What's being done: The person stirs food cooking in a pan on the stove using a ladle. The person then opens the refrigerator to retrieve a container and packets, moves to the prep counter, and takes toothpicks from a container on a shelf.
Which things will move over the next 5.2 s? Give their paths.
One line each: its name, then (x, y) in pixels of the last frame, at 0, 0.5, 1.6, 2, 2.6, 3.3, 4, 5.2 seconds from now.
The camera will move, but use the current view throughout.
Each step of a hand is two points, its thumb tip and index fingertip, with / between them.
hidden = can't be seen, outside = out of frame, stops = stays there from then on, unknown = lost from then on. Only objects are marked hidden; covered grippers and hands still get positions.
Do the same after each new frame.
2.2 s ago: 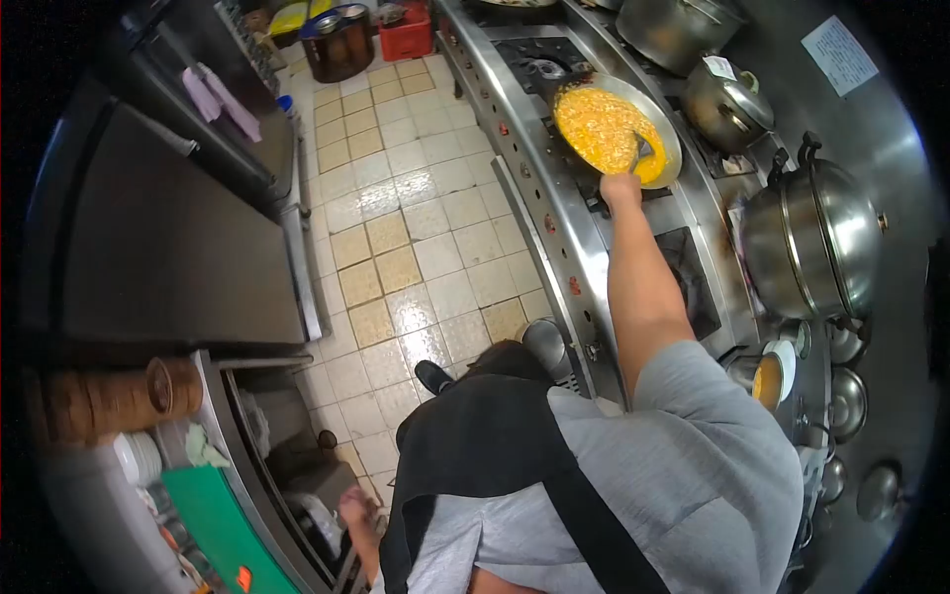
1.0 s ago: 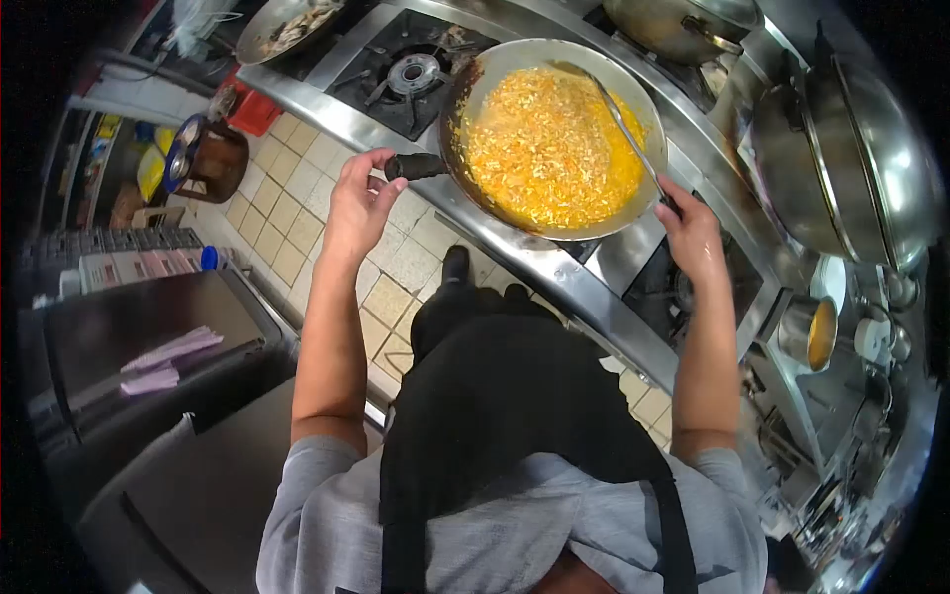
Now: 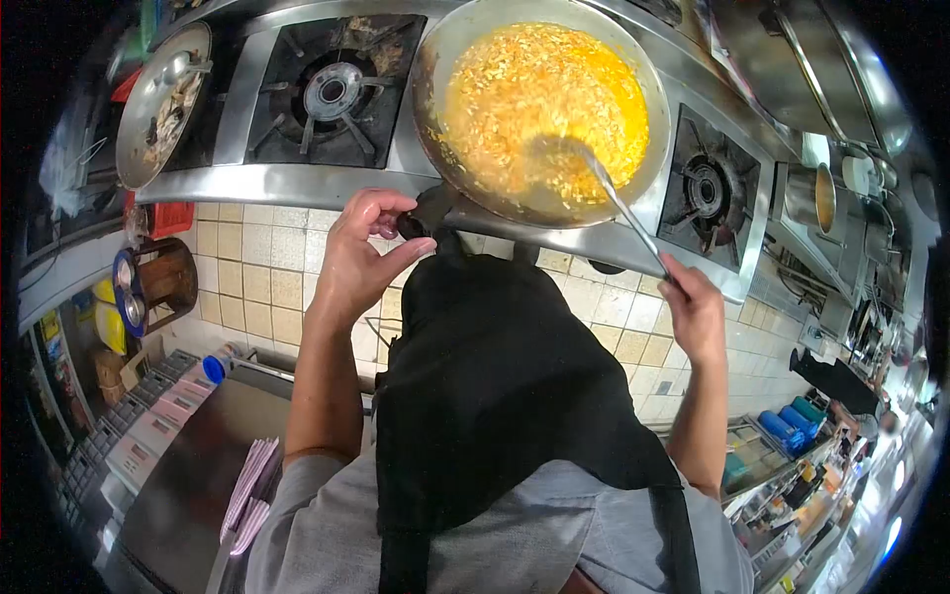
steel ladle with black handle: (613, 196) (651, 141) (637, 200) (662, 151) (670, 162) (609, 211) (665, 118) (655, 231)
left hand: (423, 245)/(409, 205) (424, 244)/(411, 205) (418, 244)/(407, 205) (420, 244)/(410, 204) (423, 242)/(409, 205) (419, 247)/(407, 212) (385, 179)/(364, 147) (375, 163)/(355, 134)
right hand: (668, 290)/(669, 257) (656, 204)/(662, 178) (640, 275)/(644, 248) (671, 233)/(672, 203) (688, 267)/(688, 232) (664, 328)/(663, 287) (697, 212)/(694, 181) (735, 296)/(727, 271)

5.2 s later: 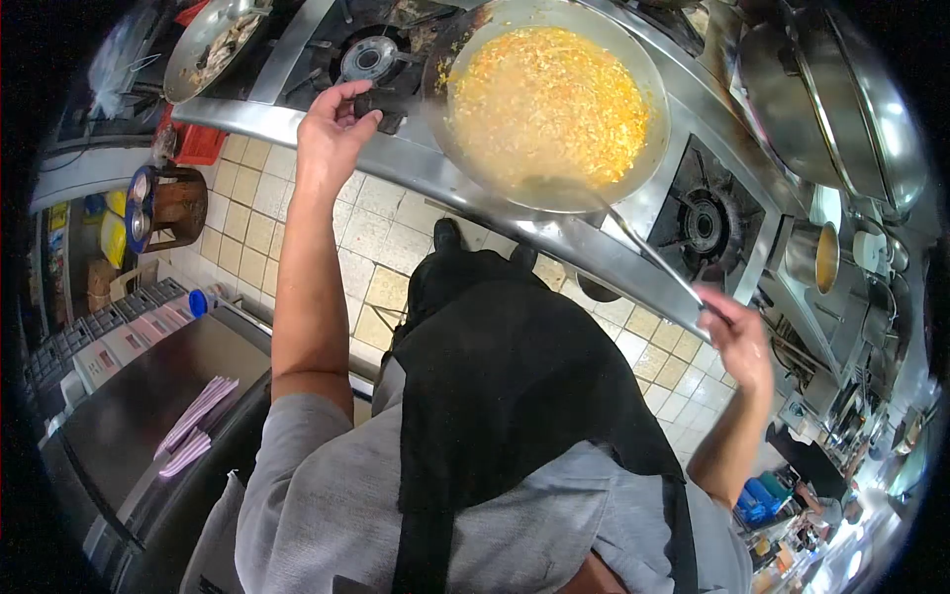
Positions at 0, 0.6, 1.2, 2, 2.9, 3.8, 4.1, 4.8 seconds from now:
steel ladle with black handle: (629, 233) (596, 222) (545, 177) (543, 194) stops
left hand: (378, 116)/(368, 88) (378, 141)/(365, 112) (380, 154)/(368, 126) (446, 99)/(441, 93) (453, 94)/(443, 92) (414, 91)/(421, 82) (578, 312)/(582, 307) (685, 381)/(684, 371)
right hand: (705, 316)/(701, 289) (655, 298)/(651, 274) (597, 254)/(583, 239) (591, 265)/(575, 254) (594, 263)/(574, 253) (631, 267)/(637, 250) (649, 363)/(654, 354) (588, 475)/(591, 468)

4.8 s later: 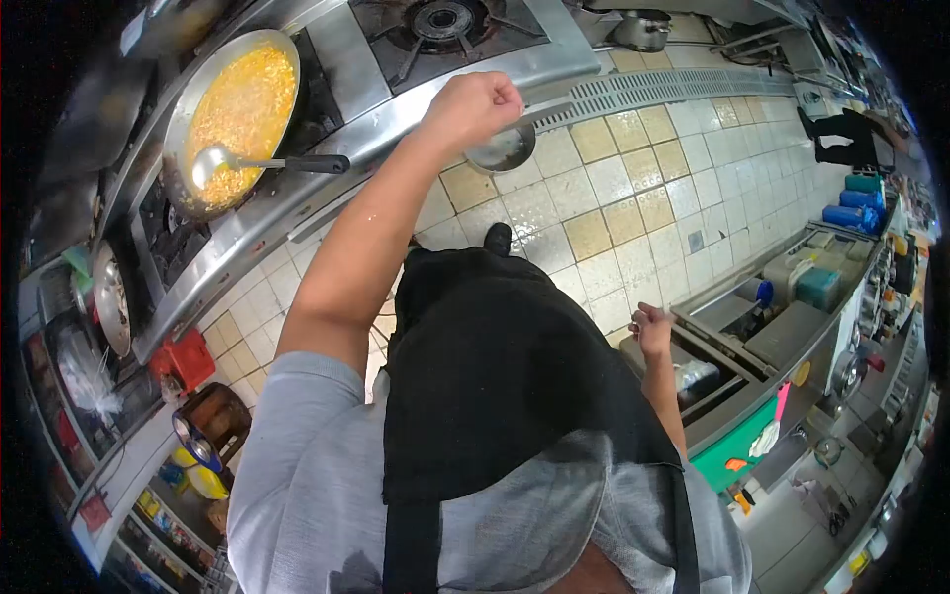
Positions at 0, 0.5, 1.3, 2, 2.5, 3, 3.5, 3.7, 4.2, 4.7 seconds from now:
steel ladle with black handle: (264, 163) (264, 163) (255, 116) (226, 129) (260, 168) (248, 120) (243, 139) (257, 136) (256, 131) (284, 119)
left hand: (515, 111)/(509, 107) (309, 253)/(301, 250) (168, 257)/(149, 255) (170, 255)/(155, 251) stops
right hand: (635, 312)/(637, 303) (535, 200)/(531, 183) (293, 158)/(285, 131) (248, 125)/(236, 118) (291, 167)/(270, 152) (284, 153)/(266, 135) (271, 166)/(260, 148) (290, 146)/(275, 123) (288, 144)/(277, 129) (325, 121)/(313, 104)

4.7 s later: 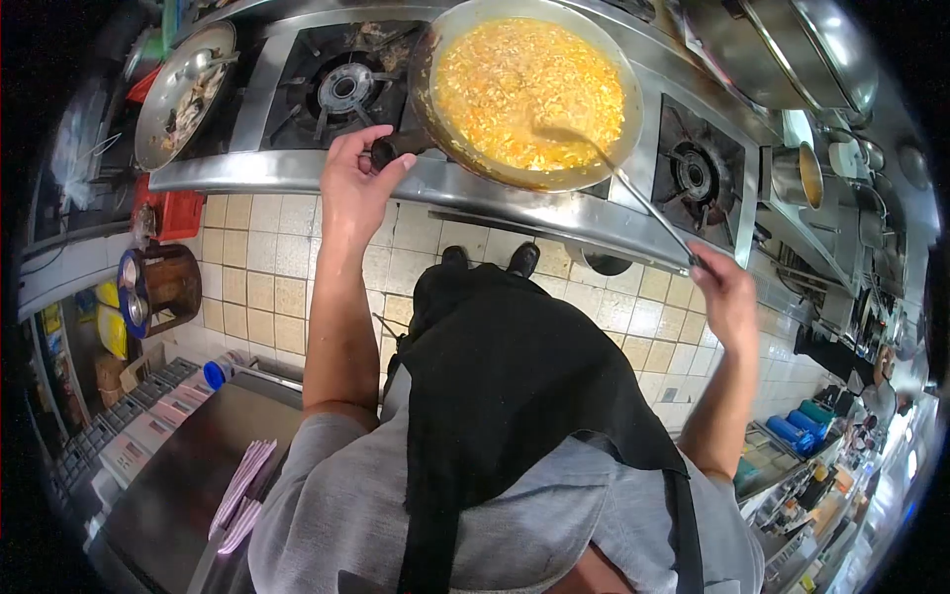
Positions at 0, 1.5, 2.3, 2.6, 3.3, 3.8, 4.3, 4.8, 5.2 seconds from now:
steel ladle with black handle: (629, 187) (637, 145) (628, 159) (579, 147) (655, 152) (616, 163) (599, 165) (589, 161) (637, 141)
right hand: (694, 269)/(692, 243) (639, 217)/(648, 191) (625, 223)/(631, 202) (600, 233)/(601, 206) (663, 239)/(670, 214) (632, 247)/(635, 219) (625, 247)/(627, 220) (621, 235)/(619, 210) (642, 216)/(646, 194)

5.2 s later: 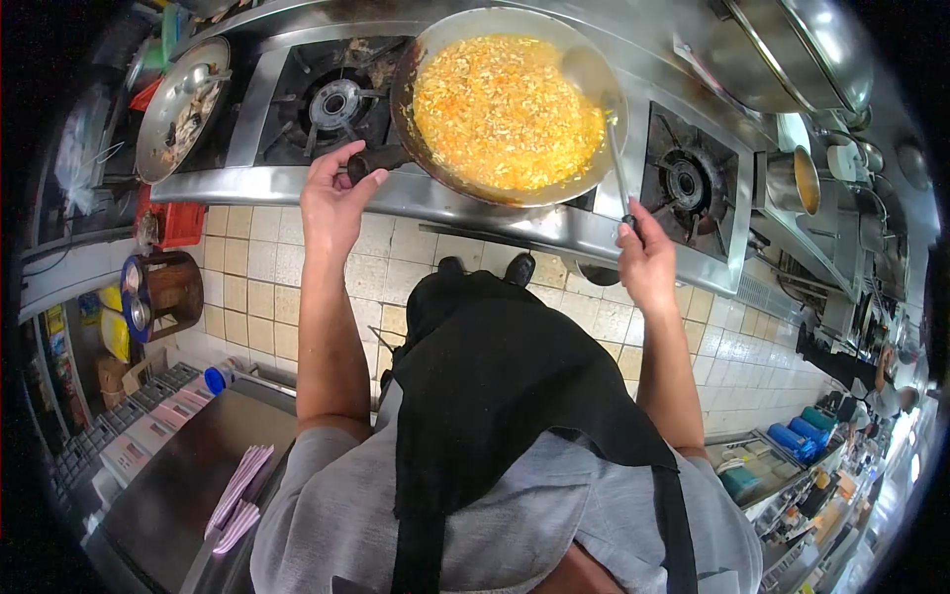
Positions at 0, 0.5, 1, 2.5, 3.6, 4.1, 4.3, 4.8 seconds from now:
steel ladle with black handle: (616, 153) (602, 159) (598, 160) (541, 115) (576, 152) (566, 165) (601, 164) (552, 176)
right hand: (621, 229)/(627, 207) (620, 242)/(622, 216) (623, 237)/(625, 214) (617, 163)/(599, 133) (626, 232)/(627, 202) (588, 240)/(593, 215) (616, 240)/(624, 216) (565, 231)/(562, 205)

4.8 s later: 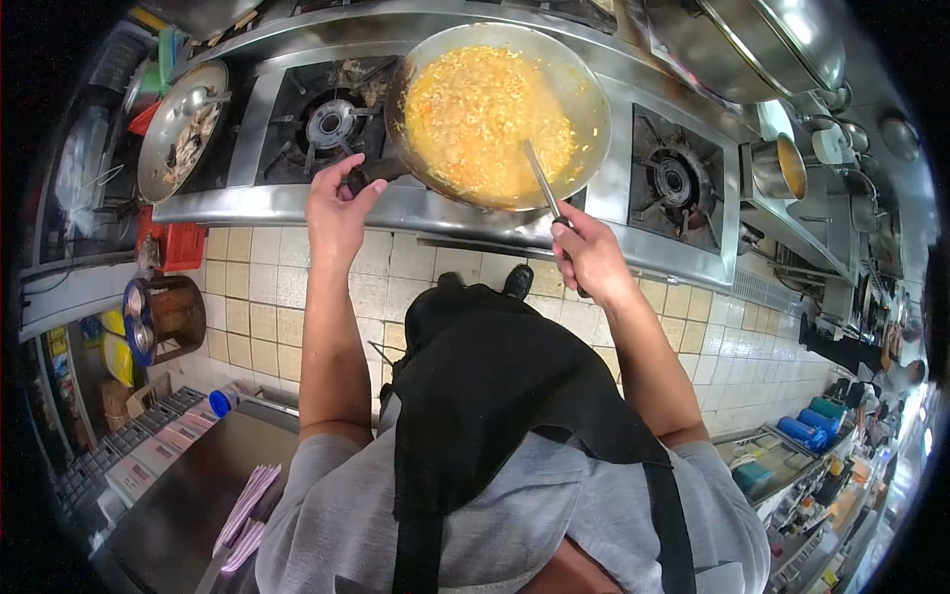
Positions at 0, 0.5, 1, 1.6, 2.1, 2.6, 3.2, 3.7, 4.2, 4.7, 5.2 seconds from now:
steel ladle with black handle: (540, 178) (595, 134) (604, 160) (538, 182) (555, 160) (569, 129) (540, 160) (541, 210) (518, 212) (586, 222) (583, 191)
left hand: (380, 186)/(361, 160) (380, 184)/(361, 159) (378, 185)/(361, 160) (381, 186)/(362, 159) (382, 187)/(362, 159) (378, 192)/(355, 161) (379, 194)/(358, 165) (379, 193)/(360, 164) (372, 201)/(353, 169) (319, 254)/(309, 239) (318, 302)/(314, 296)
right hand: (556, 229)/(552, 206) (601, 197)/(608, 176) (612, 231)/(620, 204) (562, 237)/(554, 215) (580, 234)/(583, 205) (599, 209)/(602, 181) (619, 218)/(601, 181) (609, 293)/(604, 257) (565, 293)/(563, 258) (655, 309)/(647, 268) (641, 267)/(638, 235)

